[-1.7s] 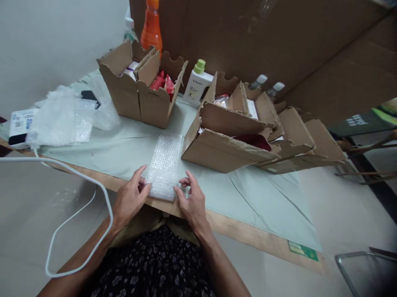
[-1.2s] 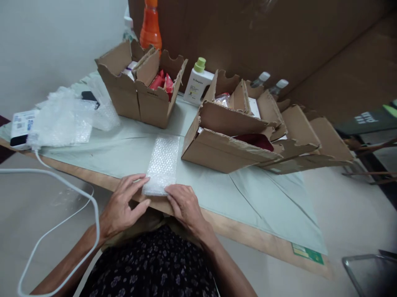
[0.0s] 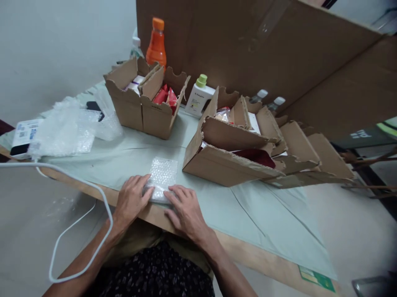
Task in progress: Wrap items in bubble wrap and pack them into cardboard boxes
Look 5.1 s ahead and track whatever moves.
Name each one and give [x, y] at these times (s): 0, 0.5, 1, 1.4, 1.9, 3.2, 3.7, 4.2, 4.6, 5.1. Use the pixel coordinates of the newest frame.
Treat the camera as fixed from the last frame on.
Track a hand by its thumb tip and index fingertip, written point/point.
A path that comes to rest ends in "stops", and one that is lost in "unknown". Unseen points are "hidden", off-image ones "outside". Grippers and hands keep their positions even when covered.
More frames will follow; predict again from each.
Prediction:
bubble wrap strip: [162, 181] [162, 189] [158, 198] [185, 208] [265, 152] [215, 167] [189, 107] stops
cardboard box with dark red and white packets: [231, 156] [231, 156] [231, 156] [231, 156] [233, 161] [226, 155] [225, 160] [208, 167] [196, 187] [200, 150]
left hand: [151, 186]/[152, 177] [153, 189]/[154, 179] [163, 204]/[161, 195] [184, 216]/[181, 195] [203, 165]/[210, 163] [206, 172]/[206, 151] [210, 169]/[197, 148] [173, 175]/[160, 159] [165, 173]/[155, 156] [179, 167]/[176, 149]
right hand: [167, 206]/[163, 193] [172, 206]/[169, 191] [173, 210]/[168, 202] [213, 220]/[206, 212] [302, 148]/[290, 140] [247, 164]/[247, 161] [252, 184]/[251, 177] [227, 194]/[234, 174] [223, 222]/[228, 202] [210, 180]/[207, 169]

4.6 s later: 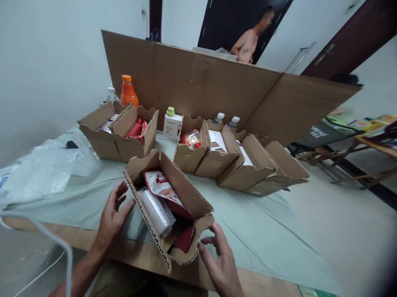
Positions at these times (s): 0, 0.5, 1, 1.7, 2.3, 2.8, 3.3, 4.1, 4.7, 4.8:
cardboard box with dark red and white packets: [167, 210] [169, 171] [166, 169] [163, 150] [164, 131] stops
cardboard box with bright red snack bags: [136, 135] [136, 135] [136, 135] [136, 135] [136, 135] [136, 135] [131, 131] [158, 151] [183, 170] [179, 170]
left hand: [134, 200]/[127, 183] [148, 192]/[148, 173] unknown
right hand: [198, 243]/[200, 220] [179, 200]/[179, 189] [172, 211]/[176, 190] [174, 202]/[174, 183] [175, 201]/[170, 188] [162, 168]/[160, 156] [131, 140]/[131, 131] [204, 228]/[212, 195] [205, 201]/[207, 187] [203, 209]/[204, 197]

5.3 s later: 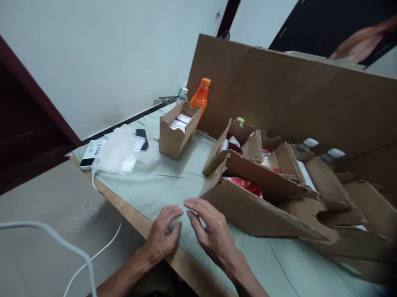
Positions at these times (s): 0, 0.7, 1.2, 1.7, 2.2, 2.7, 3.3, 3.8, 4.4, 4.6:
bubble wrap sheet: [149, 153] [173, 191] outside [241, 293] [241, 270] [245, 272] [247, 264] [241, 290] outside [320, 218]
left hand: [178, 223]/[185, 215] [161, 220]/[161, 198] [204, 249]/[198, 233] outside/[233, 271] [229, 274]/[235, 264] [225, 295]/[241, 291] [228, 274]/[220, 255] [239, 290]/[233, 279] [213, 264]/[211, 249] [207, 261]/[207, 252]
right hand: [191, 210]/[182, 206] [190, 215]/[183, 209] outside outside outside outside/[238, 289] [249, 288]/[244, 275] outside/[249, 273] [392, 286]/[384, 266] [312, 212]/[302, 204]

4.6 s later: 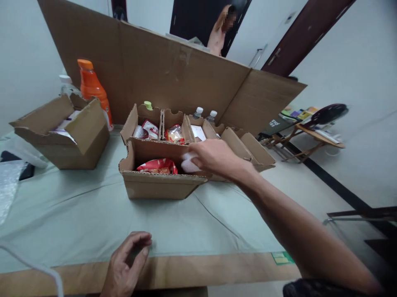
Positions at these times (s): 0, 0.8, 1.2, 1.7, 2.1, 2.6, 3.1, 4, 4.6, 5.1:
cardboard box with bright red snack bags: [163, 172] [166, 176] [154, 182] [98, 220] [105, 197] [103, 164] [106, 137] [104, 131] stops
cardboard box with white and purple packs: [67, 133] [67, 133] [67, 133] [67, 133] [67, 133] [67, 133] [67, 133] [67, 133] [31, 173] [105, 224]
bubble wrap sheet: [190, 163] [189, 181] [189, 181] [189, 181] [189, 181] [189, 181] hidden hidden hidden hidden
left hand: [143, 246]/[146, 237] [144, 198]/[132, 179] [124, 217]/[110, 196] [58, 220]/[37, 202] [114, 244]/[93, 216] [98, 198]/[93, 193] [99, 162]/[86, 156] [64, 228]/[66, 216] [22, 244]/outside [76, 258]/[63, 238]
right hand: [197, 159]/[193, 156] [188, 199]/[188, 195] [182, 203]/[181, 206] [164, 250]/[157, 224] [136, 221]/[134, 212] [133, 208]/[135, 185] [139, 210]/[134, 192] [87, 159]/[74, 138] [65, 190]/[60, 195] [169, 251]/[170, 204]

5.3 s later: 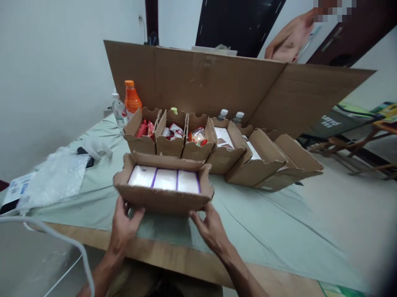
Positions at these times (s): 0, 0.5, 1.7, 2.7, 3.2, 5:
cardboard box with white and purple packs: [163, 186] [180, 166] stops
long bubble wrap strip: [98, 149] [98, 149] [181, 225] [182, 213] [179, 222] [183, 157]
left hand: [142, 202]/[133, 189] [134, 206]/[136, 196] [136, 225]/[134, 222] [152, 217]/[156, 209] [147, 217]/[144, 213] [165, 158]/[164, 156]
right hand: [190, 208]/[190, 193] [171, 206]/[167, 204] [228, 219]/[221, 224] [224, 212]/[220, 205] [210, 217]/[210, 211] [221, 162]/[215, 160]

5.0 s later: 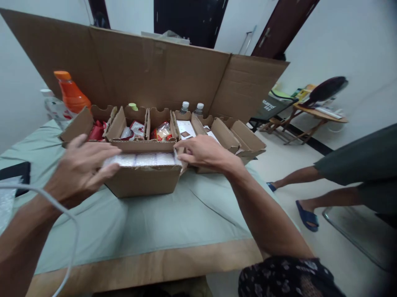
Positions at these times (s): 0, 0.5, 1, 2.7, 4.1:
cardboard box with white and purple packs: [143, 171] [140, 174] [118, 188] hidden [52, 152]
long bubble wrap strip: [141, 160] [60, 134] stops
left hand: [114, 168]/[117, 164] [124, 183]/[112, 168] [106, 209]/[73, 190] unknown
right hand: [182, 158]/[178, 156] [169, 184]/[172, 168] [158, 193]/[161, 173] [110, 206]/[102, 202] outside/[116, 283]

